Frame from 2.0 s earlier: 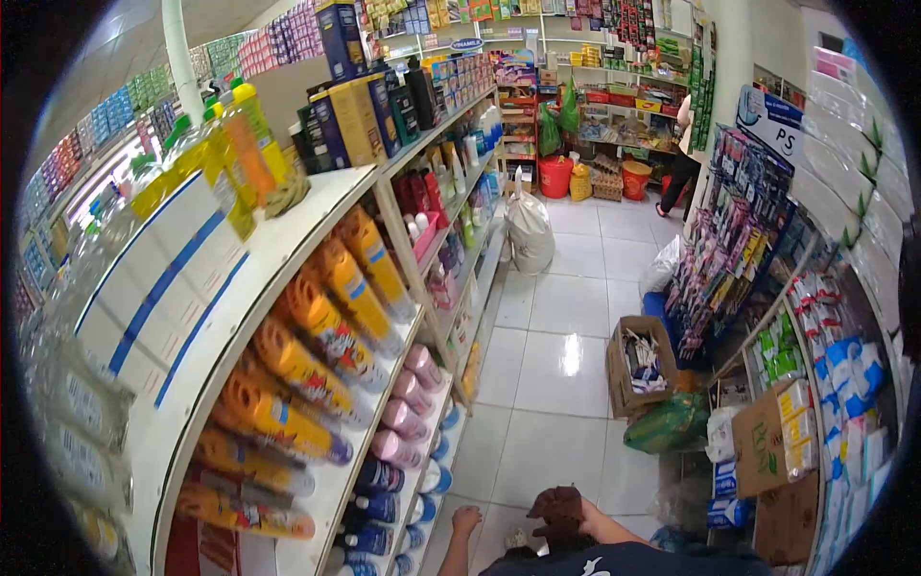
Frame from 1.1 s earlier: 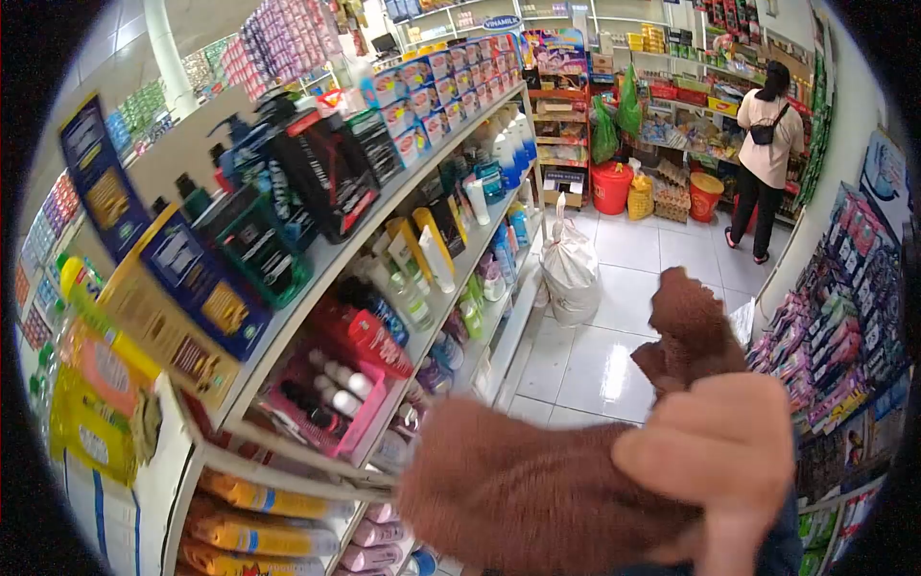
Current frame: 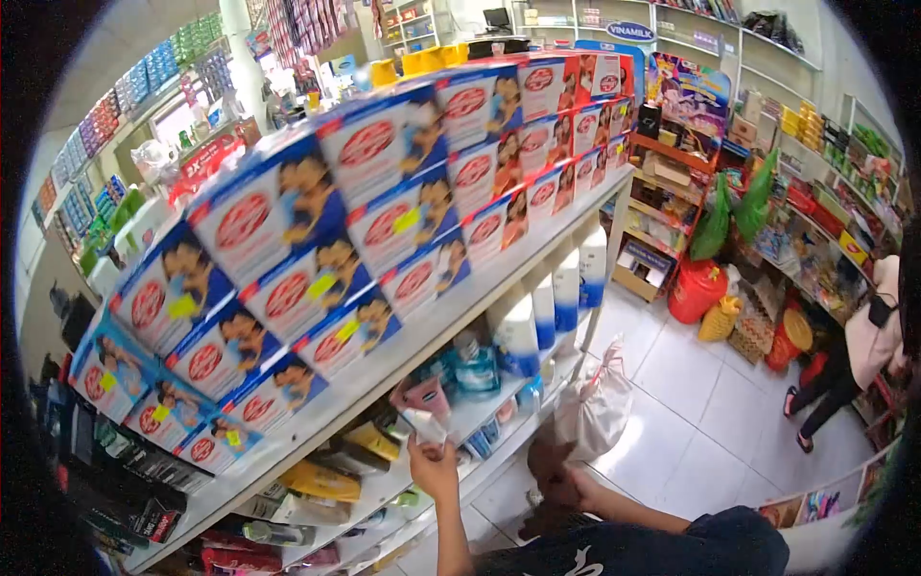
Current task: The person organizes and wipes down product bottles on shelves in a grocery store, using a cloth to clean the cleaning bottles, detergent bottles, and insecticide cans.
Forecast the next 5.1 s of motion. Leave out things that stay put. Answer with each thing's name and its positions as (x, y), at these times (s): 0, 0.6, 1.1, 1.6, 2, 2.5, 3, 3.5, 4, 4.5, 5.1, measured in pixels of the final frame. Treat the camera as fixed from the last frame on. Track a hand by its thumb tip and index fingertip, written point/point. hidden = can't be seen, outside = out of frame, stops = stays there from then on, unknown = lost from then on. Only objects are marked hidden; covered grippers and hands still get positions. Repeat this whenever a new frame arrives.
brown cloth: (551, 472) (573, 457) (620, 547) (679, 346) (694, 257) (707, 272) (699, 278) (699, 282) (696, 290) (703, 294) (702, 286)
small white tube: (426, 428) (583, 510) (672, 533) (695, 363) (712, 285) (719, 297) (721, 288) (713, 311) (705, 312) (727, 303) (708, 309)
left hand: (447, 442)/(419, 434) (600, 523)/(579, 518) (668, 536)/(635, 543) (697, 366)/(673, 367) (711, 297)/(688, 293) (708, 297)/(709, 305) (708, 300)/(720, 305) (713, 317)/(713, 326) (709, 322)/(694, 327) (717, 323)/(725, 325) (714, 324)/(711, 333)
right hand: (555, 464)/(540, 475) (581, 462)/(569, 464) (620, 536)/(588, 519) (689, 347)/(662, 322) (706, 250)/(680, 254) (716, 275)/(697, 265) (706, 279)/(692, 276) (704, 286)/(693, 285) (700, 295)/(689, 293) (713, 296)/(694, 290) (704, 291)/(694, 292)

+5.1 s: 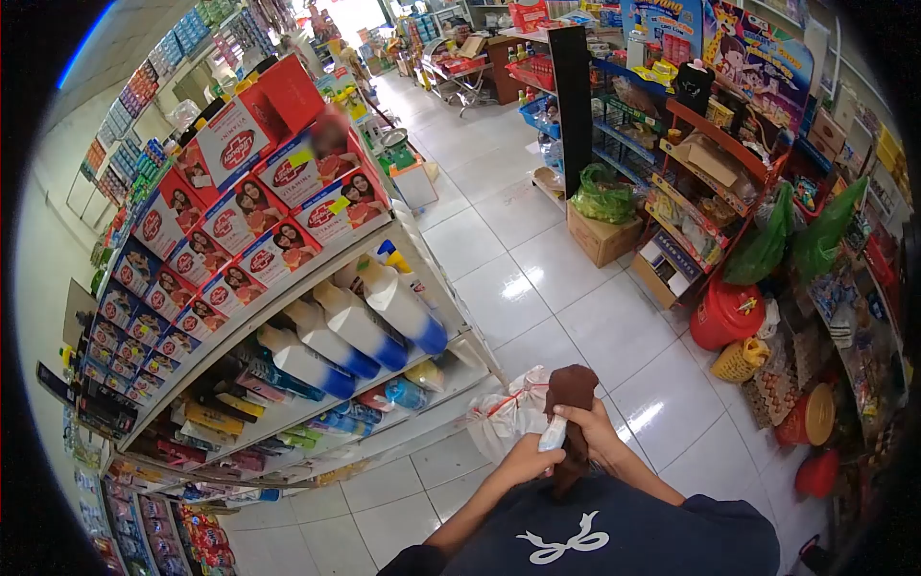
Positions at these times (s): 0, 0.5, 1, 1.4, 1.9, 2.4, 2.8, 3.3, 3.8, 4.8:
brown cloth: (571, 397) (573, 397) (563, 397) (553, 398) (556, 386) (586, 380) (532, 401) (498, 442) (416, 444) (458, 439)
small white tube: (553, 436) (559, 439) (554, 450) (542, 455) (534, 443) (510, 422) (514, 431) (519, 444) (451, 470) (455, 468)
left hand: (560, 454)/(555, 460) (563, 461)/(547, 452) (564, 470)/(562, 468) (529, 475)/(544, 475) (538, 465)/(546, 461) (526, 450)/(530, 450) (544, 442)/(541, 431) (514, 485)/(531, 489) (424, 464)/(406, 444) (425, 435)/(448, 428)
right hand: (559, 410)/(556, 398) (560, 411)/(557, 398) (557, 420)/(551, 401) (554, 420)/(545, 387) (570, 388)/(582, 360) (604, 368)/(615, 367) (520, 453)/(524, 446) (518, 455)/(511, 440) (439, 456)/(434, 448) (465, 461)/(473, 452)

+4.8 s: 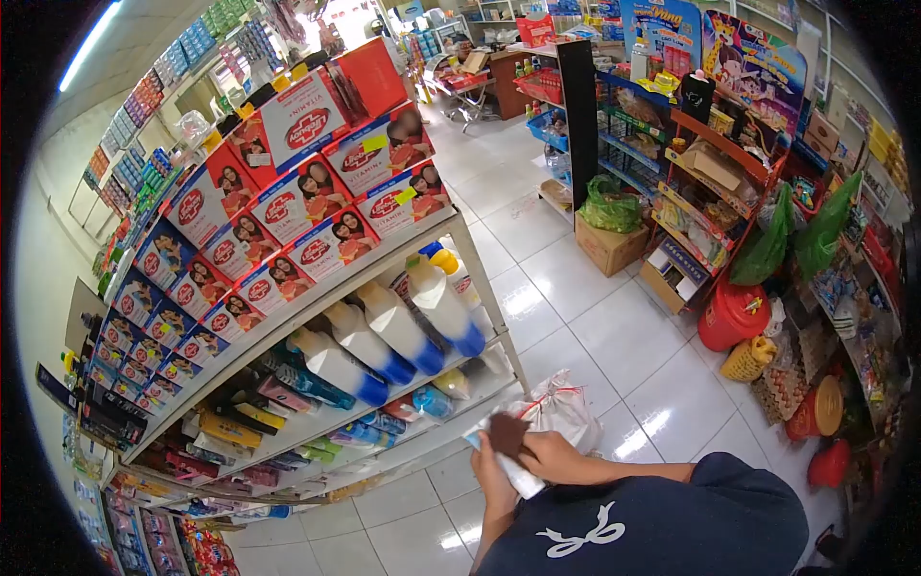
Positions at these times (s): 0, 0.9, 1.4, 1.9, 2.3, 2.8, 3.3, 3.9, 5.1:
brown cloth: (508, 435) (513, 491) (583, 506) (544, 498) (401, 501) (353, 511) (267, 467) (269, 465) (195, 531)
small white tube: (507, 465) (468, 463) (561, 501) (532, 512) (389, 510) (257, 485) (265, 447) (257, 433) hidden
left hand: (476, 432)/(496, 426) (482, 463)/(448, 435) (573, 515)/(550, 483) (528, 522)/(520, 498) (372, 514)/(360, 496) (266, 484)/(257, 486) (237, 489)/(233, 474) (215, 506)/(216, 500) (142, 509)/(145, 507)
right hand: (517, 457)/(523, 447) (505, 473)/(500, 465) (586, 492)/(572, 486) (542, 493)/(536, 487) (390, 489)/(393, 492) (342, 496)/(357, 488) (264, 459)/(269, 449) (266, 457)/(263, 445) (192, 524)/(194, 523)

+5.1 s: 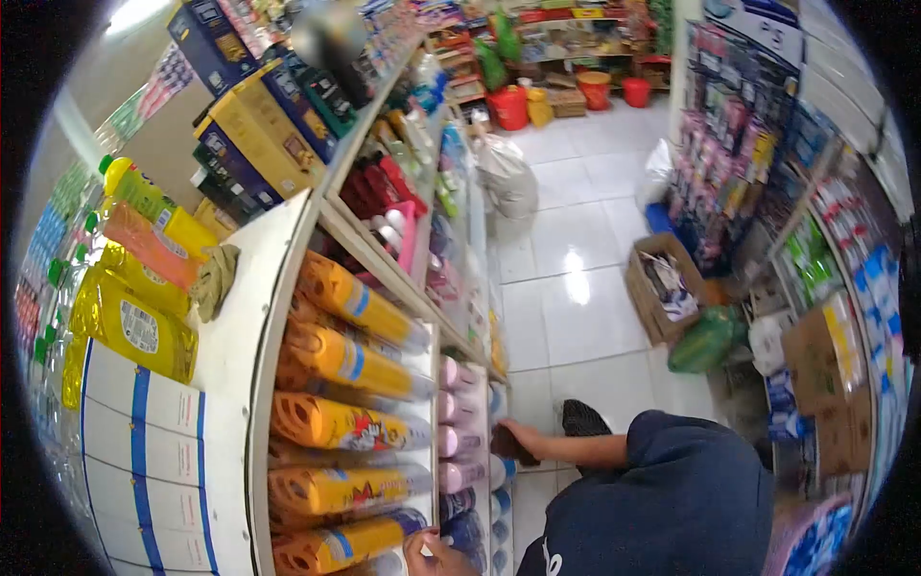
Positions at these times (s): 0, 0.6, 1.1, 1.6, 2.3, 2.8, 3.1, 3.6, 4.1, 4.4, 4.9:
brown cloth: (511, 445) (604, 495) (646, 503) (666, 512) (631, 531) (630, 538) (627, 543) (615, 529) (573, 534) (563, 532) (548, 540)
left hand: (426, 535)/(422, 533) (455, 556)/(443, 552) unknown
right hand: (494, 435)/(491, 442) (620, 511)/(614, 497) (645, 518)/(645, 513) (662, 519)/(656, 519) (635, 528)/(634, 526) (638, 536)/(636, 534) (634, 541)/(632, 540) (623, 523)/(619, 522) (576, 526)/(573, 524) (565, 525)/(563, 524) (554, 533)/(545, 536)

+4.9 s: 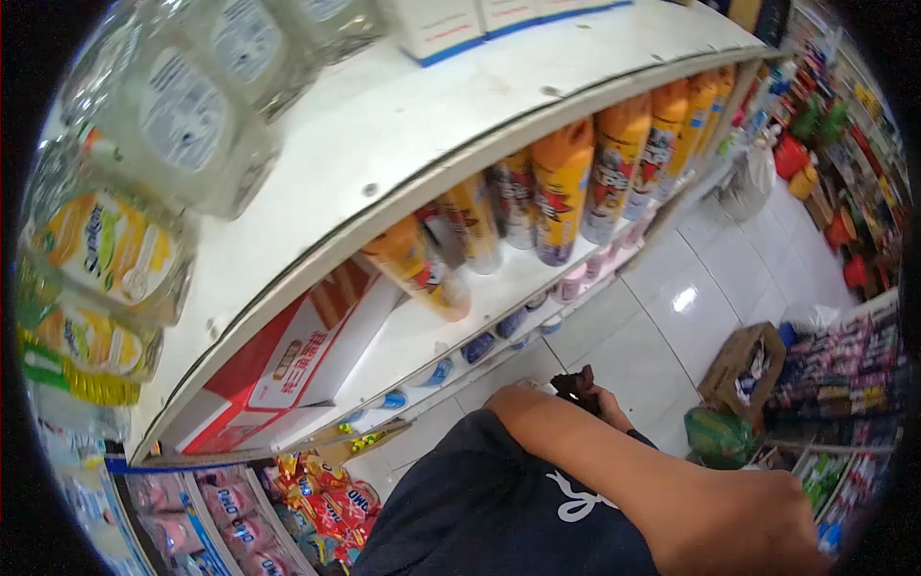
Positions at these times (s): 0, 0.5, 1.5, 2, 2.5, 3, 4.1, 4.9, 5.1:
brown cloth: (576, 390) (567, 400) (566, 404) (568, 405) (572, 409) (576, 410) (579, 409) (671, 315) (703, 306)
orange Jumbo Vape spray can: (419, 269) (419, 269) (416, 263) (416, 260) (416, 259) (415, 261) (419, 272) (559, 286) (651, 268)
right hand: (589, 389)/(575, 386) (576, 397)/(563, 394) (575, 401)/(562, 395) (578, 405)/(569, 400) (581, 409)/(575, 405) (584, 403)/(578, 407) (581, 402)/(585, 414) (681, 346)/(675, 338) (654, 359)/(679, 337)

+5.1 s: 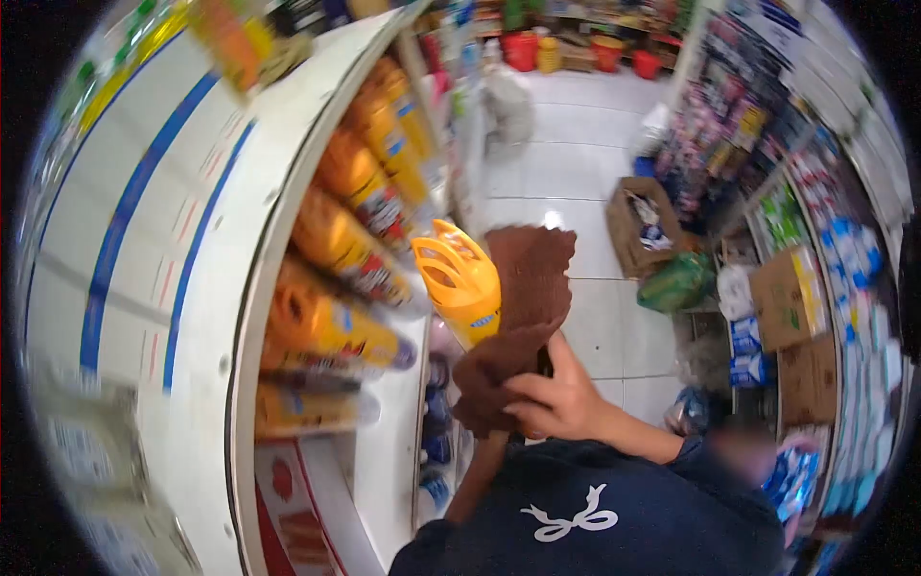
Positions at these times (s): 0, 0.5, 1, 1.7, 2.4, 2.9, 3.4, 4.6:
brown cloth: (515, 320) (654, 337) (632, 354) (661, 370) (621, 350) (584, 345) (588, 348) (572, 343)
orange Jumbo Vape spray can: (468, 300) (599, 438) (593, 445) (600, 445) (570, 434) (554, 437) (555, 441) (547, 435)
left hand: (492, 372)/(497, 352) (594, 384)/(629, 405) (578, 404)/(622, 448) (588, 416)/(606, 442) (550, 405)/(585, 436) (529, 404)/(574, 438) (529, 404)/(576, 438) (515, 404)/(570, 434)
right hand: (518, 400)/(517, 370) (646, 359)/(686, 295) (670, 358)/(628, 307) (680, 343)/(674, 330) (640, 322)/(629, 314) (616, 325)/(599, 302) (608, 323)/(596, 310) (585, 315)/(573, 303)

